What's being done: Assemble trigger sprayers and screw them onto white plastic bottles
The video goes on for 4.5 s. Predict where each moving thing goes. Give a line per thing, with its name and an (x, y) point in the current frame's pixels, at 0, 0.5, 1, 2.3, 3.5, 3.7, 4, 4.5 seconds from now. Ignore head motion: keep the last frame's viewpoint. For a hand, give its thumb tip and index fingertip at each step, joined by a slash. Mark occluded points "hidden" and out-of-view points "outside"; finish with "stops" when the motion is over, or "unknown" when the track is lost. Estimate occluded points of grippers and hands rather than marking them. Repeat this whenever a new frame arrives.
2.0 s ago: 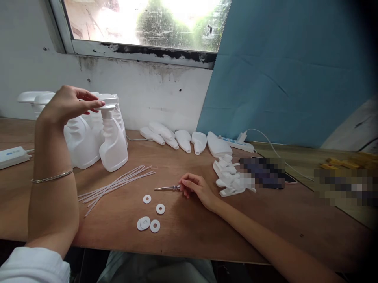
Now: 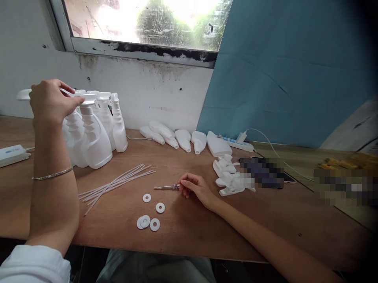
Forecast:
small screwdriver: (168, 188) (167, 189) (173, 179) stops
white ring washer: (147, 197) (147, 197) (147, 197) (150, 193) (161, 186) stops
white trigger sprayer head: hidden hidden hidden (194, 181) (167, 190) (168, 186) stops
left hand: (85, 99)/(75, 94) (89, 87)/(82, 78) (141, 137)/(141, 133) (153, 197)/(151, 193) (162, 189)/(156, 189) (163, 183)/(156, 185) stops
right hand: (181, 180)/(181, 185) (177, 187)/(177, 189) (188, 180)/(183, 177) (195, 177)/(191, 169) (166, 191)/(164, 184) (165, 183)/(163, 182) (167, 182)/(162, 182) (170, 190)/(163, 182)

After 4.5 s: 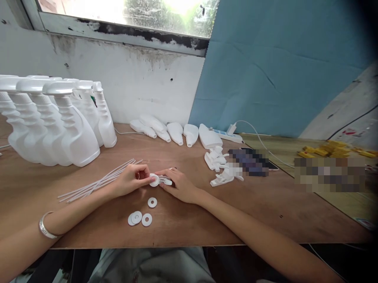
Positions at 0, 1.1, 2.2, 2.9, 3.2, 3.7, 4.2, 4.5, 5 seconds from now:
white trigger sprayer head: (162, 181) (158, 185) stops
left hand: (156, 178)/(147, 182) (154, 187)/(152, 183) (155, 192)/(152, 189) (155, 191)/(153, 187) (153, 188)/(154, 187) (153, 189)/(153, 186) (151, 190)/(151, 185) (151, 190)/(151, 185) (155, 192)/(153, 184)
right hand: (162, 184)/(155, 177) (160, 190)/(156, 184) (160, 193)/(156, 189) (159, 193)/(155, 188) (158, 194)/(155, 185) (158, 192)/(155, 185) (157, 195)/(158, 178) (157, 194)/(156, 176) (157, 193)/(155, 179)

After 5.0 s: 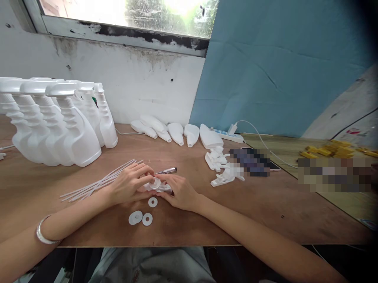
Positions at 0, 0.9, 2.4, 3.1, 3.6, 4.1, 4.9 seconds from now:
left hand: (155, 192)/(153, 183) (156, 192)/(157, 186) (153, 188)/(153, 184) (155, 190)/(154, 189) (153, 190)/(152, 188) (150, 182)/(147, 182) (132, 165)/(123, 171)

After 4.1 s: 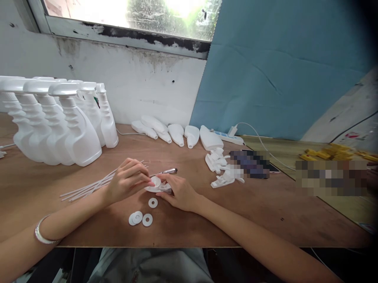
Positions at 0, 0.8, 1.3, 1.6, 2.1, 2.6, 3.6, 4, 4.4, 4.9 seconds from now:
thin white dip tube: hidden hidden hidden hidden (144, 170) (138, 142) (132, 140) (112, 149) (102, 157) (102, 155)
bunch of thin white tubes: (100, 184) (109, 180) (108, 182) (139, 167) (116, 177) stops
left hand: (151, 182)/(148, 182) (132, 166)/(124, 171) (123, 173)/(118, 176) (136, 167)/(133, 169) (131, 169)/(127, 173) (138, 154)/(134, 155) (144, 168)/(141, 169) (148, 170)/(144, 172) (154, 180)/(151, 181) (154, 178)/(150, 180)

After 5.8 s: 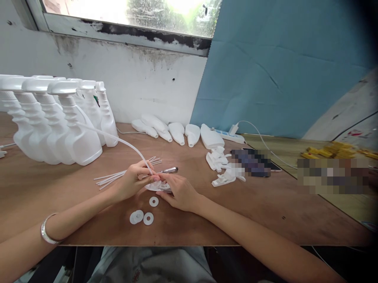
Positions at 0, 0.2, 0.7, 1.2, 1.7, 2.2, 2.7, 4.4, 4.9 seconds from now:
thin white dip tube: (121, 141) (118, 146) (128, 135) (119, 141) (129, 147) (113, 144) (112, 162) (142, 132) (141, 134)
left hand: (157, 177)/(157, 182) (159, 179)/(159, 179) (161, 178)/(153, 179) (159, 179)/(154, 181) (159, 180)/(152, 181) (159, 177)/(153, 181) (159, 175)/(151, 180) (158, 184)/(155, 174) (156, 183)/(154, 175)
right hand: (158, 192)/(156, 178) (158, 193)/(157, 178) (158, 192)/(156, 177) (158, 193)/(156, 177) (158, 192)/(156, 177) (158, 193)/(155, 177) (158, 193)/(156, 176) (219, 132)/(227, 129) unknown

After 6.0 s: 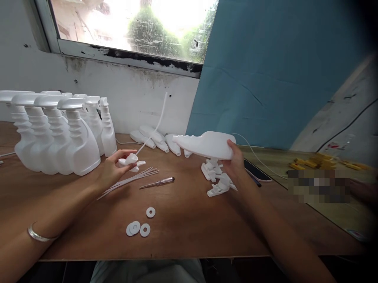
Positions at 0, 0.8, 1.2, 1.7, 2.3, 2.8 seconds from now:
white trigger sprayer head: (132, 162) (121, 158) (123, 160) (119, 156) (112, 156) (123, 168)
thin white dip tube: (157, 127) (141, 151) (141, 150) (146, 148) (143, 155) hidden
empty white plastic bottle: (208, 145) (214, 145) (204, 146) (210, 142) (201, 152) (165, 162)
left hand: (137, 163)/(135, 153) (123, 160)/(125, 153) (132, 162)/(130, 151) (125, 158)/(124, 152) (118, 146)/(118, 149) (133, 156)/(133, 162)
right hand: (228, 141)/(227, 140) (234, 143)/(233, 141) (225, 142)/(225, 141) (233, 138)/(232, 135) (222, 142)/(220, 141) (195, 154)/(195, 152)

